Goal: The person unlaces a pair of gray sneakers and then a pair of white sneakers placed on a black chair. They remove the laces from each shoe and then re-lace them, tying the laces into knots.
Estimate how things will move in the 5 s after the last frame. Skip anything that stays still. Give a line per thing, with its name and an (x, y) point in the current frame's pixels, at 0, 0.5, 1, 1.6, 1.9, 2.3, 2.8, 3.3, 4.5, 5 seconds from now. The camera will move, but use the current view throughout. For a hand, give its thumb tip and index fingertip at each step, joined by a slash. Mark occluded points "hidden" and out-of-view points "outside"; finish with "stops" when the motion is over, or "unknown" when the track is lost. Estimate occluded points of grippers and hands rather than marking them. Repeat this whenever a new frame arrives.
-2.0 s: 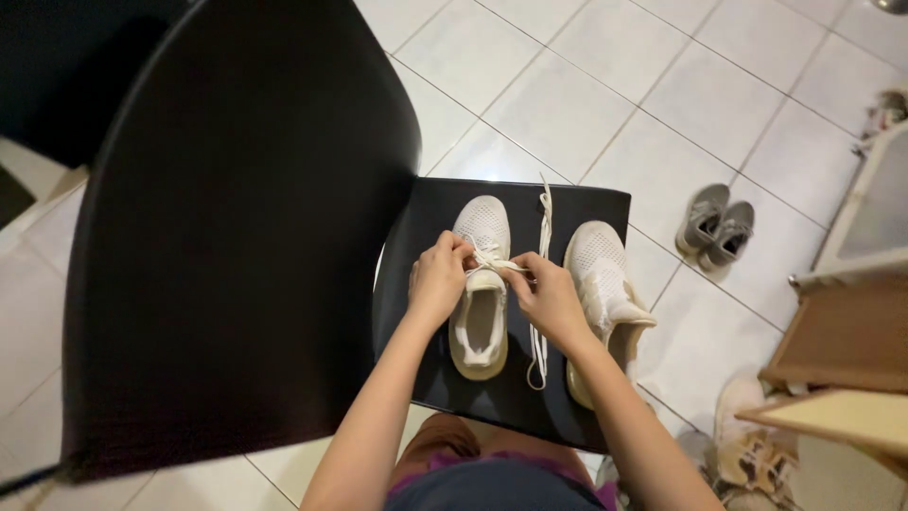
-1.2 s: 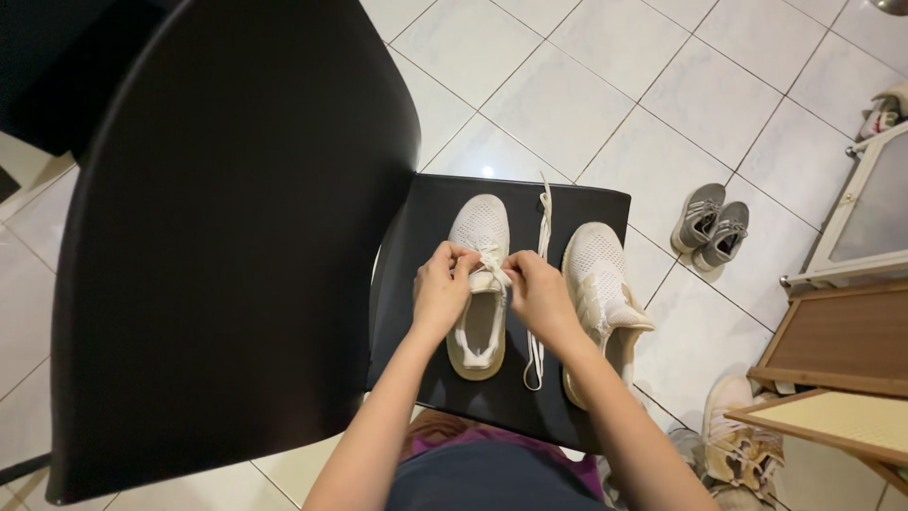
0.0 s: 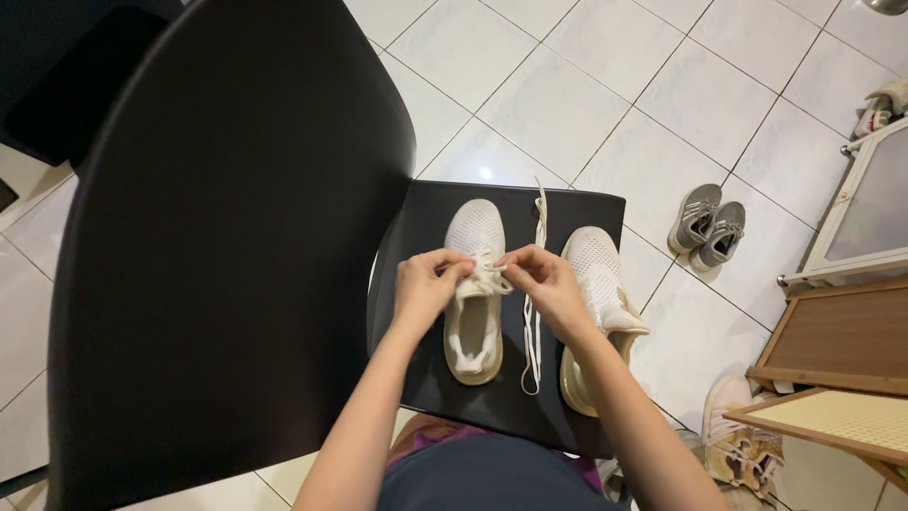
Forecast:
left hand: (468, 266)/(468, 261) (442, 241)/(443, 247) (478, 279)/(474, 279) (433, 263)/(431, 263) (428, 248)/(414, 230) (458, 277)/(457, 267) (466, 273)/(461, 274) (474, 284)/(466, 281) (469, 288)/(458, 286) (480, 292)/(479, 291)
right hand: (506, 266)/(504, 267) (540, 266)/(533, 262) (491, 276)/(494, 273) (586, 209)/(563, 243) (548, 225)/(557, 216) (485, 281)/(492, 278) (484, 273)/(485, 271) (486, 276)/(485, 286) (495, 291)/(495, 280) (506, 307)/(506, 295)

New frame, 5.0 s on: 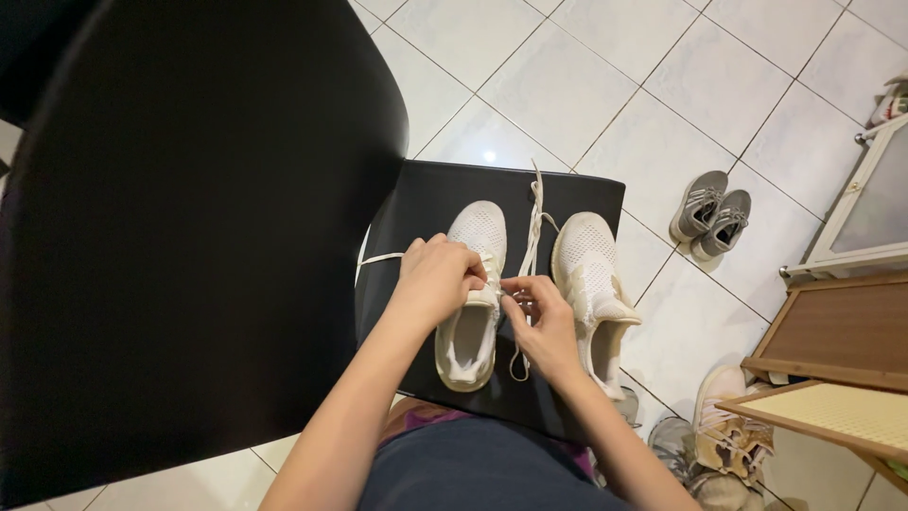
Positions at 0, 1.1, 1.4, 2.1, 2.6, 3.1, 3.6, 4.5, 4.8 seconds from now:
white shoelace: (484, 270) (477, 270) (489, 265) (478, 264) (471, 265) (474, 268) (451, 264) (449, 271) (446, 271)
left hand: (478, 283)/(476, 282) (452, 255)/(458, 267) (502, 283)/(482, 278) (497, 273)/(500, 268) (443, 249)/(443, 249) (494, 283)/(485, 280) (402, 234)/(402, 237) (480, 314)/(455, 293) (463, 309)/(459, 300)
right hand: (504, 300)/(504, 287) (497, 289)/(502, 282) (503, 288)/(508, 282) (506, 288)/(506, 281) (507, 289)/(504, 284) (507, 287)/(504, 284) (501, 290)/(502, 286) (478, 275)/(479, 274) (472, 276)/(478, 280)

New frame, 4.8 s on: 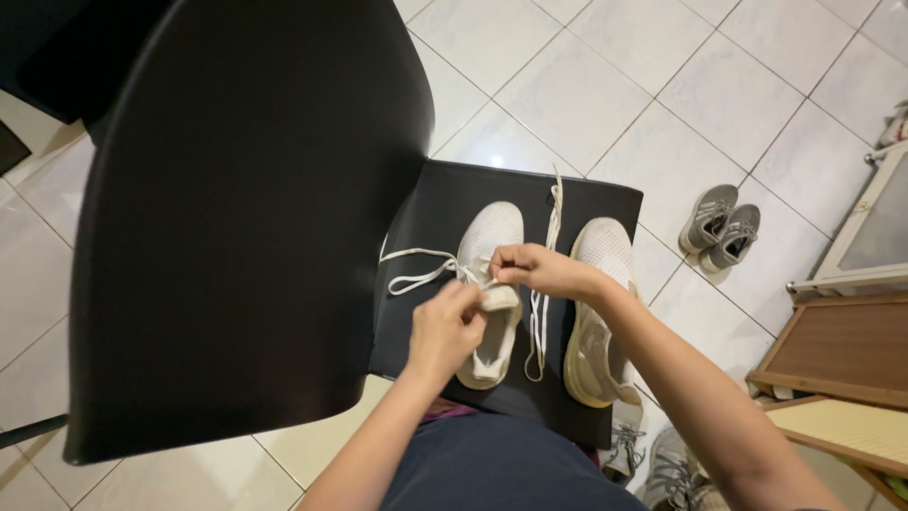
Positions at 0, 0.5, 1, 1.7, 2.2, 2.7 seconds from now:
white shoelace: (467, 270) (468, 273) (474, 270) (483, 268) (470, 273) (492, 268)
right hand: (493, 277)/(498, 281) (493, 282)/(496, 276) (510, 268)/(498, 260) (522, 233)/(527, 233) (494, 275)/(491, 270) (548, 208)/(547, 220)

